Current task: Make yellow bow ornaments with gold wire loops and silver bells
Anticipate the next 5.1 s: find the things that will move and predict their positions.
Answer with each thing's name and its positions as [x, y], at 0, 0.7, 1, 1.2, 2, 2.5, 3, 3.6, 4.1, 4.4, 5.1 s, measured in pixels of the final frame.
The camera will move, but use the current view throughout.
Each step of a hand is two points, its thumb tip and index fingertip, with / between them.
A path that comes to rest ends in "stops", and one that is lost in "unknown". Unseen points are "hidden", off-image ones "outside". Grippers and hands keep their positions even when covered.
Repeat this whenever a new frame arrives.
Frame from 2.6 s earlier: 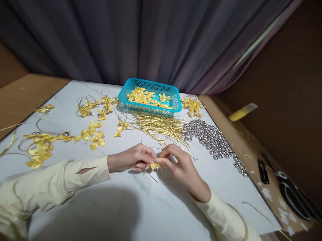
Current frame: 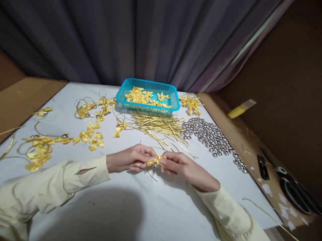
yellow ribbon bow with silver bell: [155, 161] [156, 162] [155, 157] [156, 159] [155, 171] [155, 173] [155, 171] [155, 169] [156, 159] [156, 160] [157, 164]
left hand: [157, 159]/[154, 162] [157, 160]/[154, 163] [156, 156]/[154, 159] [157, 156]/[155, 159] [160, 167]/[160, 171] [158, 169]/[157, 173] [161, 167]/[155, 171] [159, 167]/[155, 170] [157, 157]/[155, 159] [157, 158]/[155, 160] [160, 161]/[156, 166]
right hand: [158, 159]/[164, 171] [160, 166]/[168, 177] [162, 159]/[164, 170] [163, 158]/[164, 165] [158, 157]/[158, 163] [156, 157]/[158, 165] [157, 158]/[161, 167] [157, 158]/[160, 165] [159, 160]/[164, 168] [161, 163]/[167, 171] [163, 152]/[160, 152]

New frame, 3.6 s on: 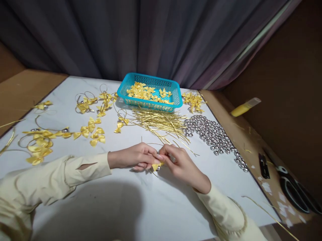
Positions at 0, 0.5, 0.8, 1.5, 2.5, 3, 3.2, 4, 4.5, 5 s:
yellow ribbon bow with silver bell: [157, 165] [157, 155] [158, 156] [159, 160] [156, 159] [157, 151] [157, 150] [156, 147] [157, 148] [158, 156]
left hand: [161, 163]/[156, 166] [159, 153]/[157, 156] [159, 154]/[156, 157] [162, 157]/[157, 162] [161, 155]/[154, 159] [158, 149]/[154, 152] [157, 150]/[155, 152] [155, 147]/[150, 147] [156, 148]/[150, 149] [160, 153]/[156, 158]
right hand: [158, 155]/[161, 162] [161, 156]/[166, 164] [163, 159]/[169, 167] [166, 148]/[162, 148] [159, 151]/[162, 158] [164, 154]/[166, 154] [163, 153]/[163, 156] [180, 152]/[186, 163] [191, 153]/[198, 165] [189, 156]/[194, 167]

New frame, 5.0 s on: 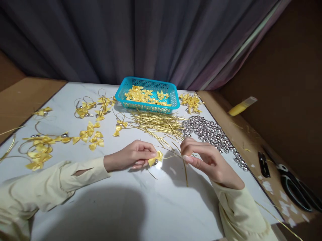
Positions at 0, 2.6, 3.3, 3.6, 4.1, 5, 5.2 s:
left hand: [157, 155]/[154, 160] [158, 152]/[156, 164] [159, 155]/[160, 159] [162, 152]/[156, 162] [163, 158]/[153, 164] [164, 155]/[158, 167] [163, 155]/[158, 167]
right hand: [185, 157]/[190, 167] [287, 154]/[274, 167] [211, 159]/[219, 153] [183, 160]/[187, 155] [173, 175]/[178, 165] [169, 176]/[179, 163] [167, 174]/[179, 163]

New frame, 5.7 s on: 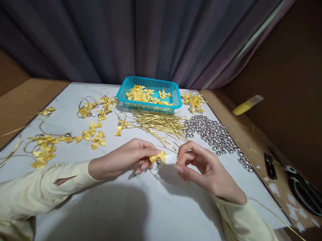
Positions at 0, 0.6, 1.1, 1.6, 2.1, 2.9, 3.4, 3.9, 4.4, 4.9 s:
yellow ribbon bow with silver bell: [158, 158] [159, 158] [159, 159] [159, 160] [159, 155] [159, 158] [158, 158] [157, 160] [156, 170] [156, 170]
left hand: [164, 150]/[155, 163] [164, 151]/[156, 165] [163, 151]/[156, 164] [164, 154]/[156, 166] [164, 149]/[154, 161] [163, 151]/[153, 164] [161, 150]/[154, 163] [162, 152]/[158, 161] [160, 159]/[154, 168] [159, 162]/[154, 171]
right hand: [176, 166]/[181, 161] [172, 166]/[182, 163] [173, 166]/[183, 164] [171, 168]/[183, 163] [170, 164]/[183, 162] [169, 170]/[169, 177] [167, 172]/[161, 180] [160, 163]/[162, 154] [158, 163]/[161, 165] [158, 168]/[160, 167]

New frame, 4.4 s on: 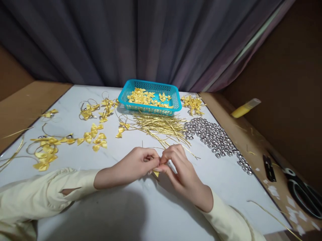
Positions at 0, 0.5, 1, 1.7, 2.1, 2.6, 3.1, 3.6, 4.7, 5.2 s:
yellow ribbon bow with silver bell: [156, 171] [156, 171] [157, 172] [157, 173] [157, 172] [158, 173] [161, 166] [159, 162] [162, 166] [162, 167]
left hand: [160, 160]/[155, 169] [160, 163]/[155, 172] [162, 164]/[152, 173] [162, 164]/[154, 172] [161, 163]/[155, 172] [162, 164]/[156, 174] [165, 156]/[160, 169] [164, 154]/[158, 164] [165, 157]/[161, 169] [166, 158]/[161, 168]
right hand: [158, 164]/[162, 166] [159, 169]/[161, 168] [162, 165]/[163, 169] [162, 161]/[165, 169] [160, 163]/[164, 166] [159, 163]/[166, 167] [160, 172]/[167, 173] [179, 162]/[188, 178] [172, 166]/[179, 161] [176, 166]/[173, 167]

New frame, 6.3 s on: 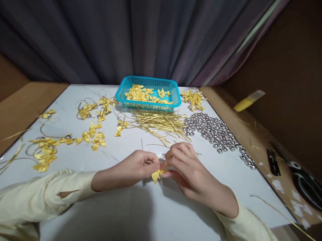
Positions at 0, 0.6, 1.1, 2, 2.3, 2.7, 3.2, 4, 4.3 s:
yellow ribbon bow with silver bell: [157, 175] [159, 167] [158, 166] [157, 168] [156, 165] [156, 164] [154, 161] stops
left hand: [162, 168]/[155, 175] [163, 158]/[158, 169] [162, 156]/[157, 167] [162, 161]/[155, 168] [160, 159]/[153, 166] [159, 158]/[153, 164] [159, 156]/[150, 160] [155, 157]/[147, 158] [155, 156]/[148, 159]
right hand: [168, 169]/[163, 172] [167, 172]/[169, 166] [167, 164]/[169, 170] [173, 164]/[163, 164] [170, 162]/[160, 164] [170, 160]/[161, 165] [163, 157]/[160, 160] [157, 160]/[159, 163] [157, 160]/[159, 163]

